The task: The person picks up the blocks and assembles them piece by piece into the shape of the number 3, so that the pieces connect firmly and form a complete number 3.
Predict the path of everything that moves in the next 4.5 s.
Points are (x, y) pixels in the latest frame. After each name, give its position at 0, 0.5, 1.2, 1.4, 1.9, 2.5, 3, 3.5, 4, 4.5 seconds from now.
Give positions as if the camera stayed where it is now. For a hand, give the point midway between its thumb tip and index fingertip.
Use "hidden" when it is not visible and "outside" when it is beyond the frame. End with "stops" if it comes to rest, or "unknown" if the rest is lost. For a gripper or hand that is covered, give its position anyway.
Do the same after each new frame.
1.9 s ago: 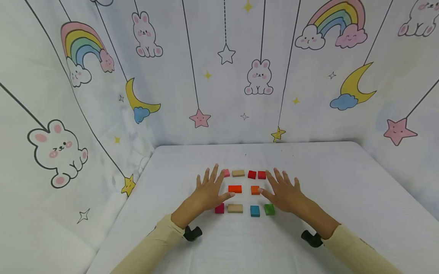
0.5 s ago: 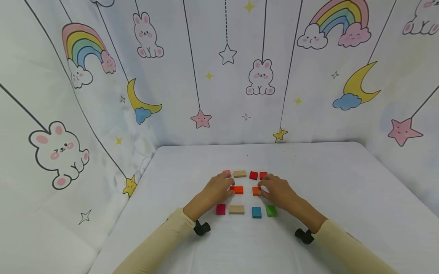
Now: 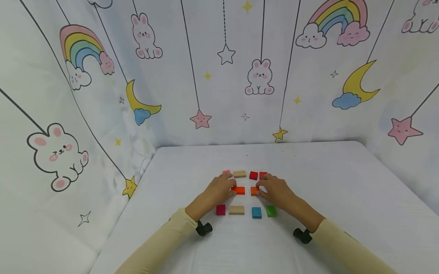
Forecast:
red square block: (263, 175) (263, 175) (263, 175) (263, 175) (263, 175) (263, 175) (263, 176) (262, 181) (259, 184) (255, 183)
right hand: (259, 193) (256, 193) (254, 193) (254, 192) (257, 184) (267, 174) (268, 177) (267, 183) (264, 185) (261, 185)

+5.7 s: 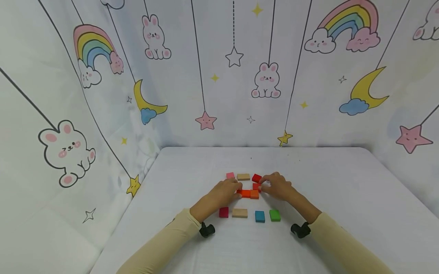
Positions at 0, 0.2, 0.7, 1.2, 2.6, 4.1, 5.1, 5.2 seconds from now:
right hand: (262, 189) (262, 188) (264, 181) (263, 179) (262, 177) (250, 176) stops

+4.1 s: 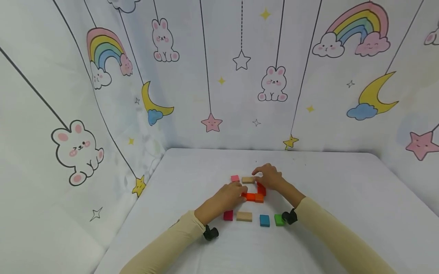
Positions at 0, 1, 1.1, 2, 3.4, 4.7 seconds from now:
right hand: (256, 179) (256, 179) (256, 180) (254, 179) (241, 179) (250, 179)

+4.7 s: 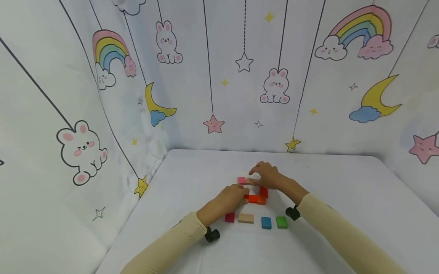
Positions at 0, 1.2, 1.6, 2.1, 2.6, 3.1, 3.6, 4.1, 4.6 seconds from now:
green square block: (281, 222) (282, 222) (278, 220) (267, 210) stops
right hand: (251, 181) (288, 227) (284, 224) (273, 214) (271, 212) (270, 211) (269, 218) (272, 227) (272, 226)

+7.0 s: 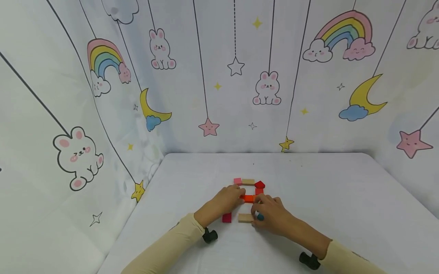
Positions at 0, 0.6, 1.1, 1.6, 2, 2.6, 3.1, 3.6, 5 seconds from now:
crimson square block: (227, 218) (227, 218) (227, 218) (227, 218) (227, 218) (227, 218) (227, 218) (227, 217) (236, 216)
right hand: (254, 223) (255, 223) (256, 224) (256, 224) (255, 223) (240, 221) (233, 224) (231, 222) (241, 222)

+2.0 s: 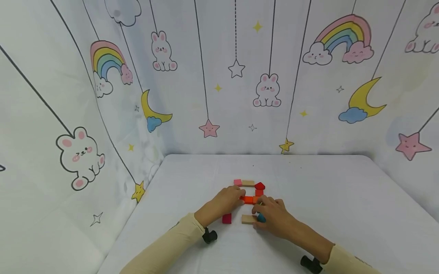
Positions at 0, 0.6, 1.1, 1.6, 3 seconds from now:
crimson square block: (227, 219) (227, 219) (227, 219) (227, 218) (236, 217)
right hand: (255, 224) (240, 222) (233, 224) (231, 223) (241, 223)

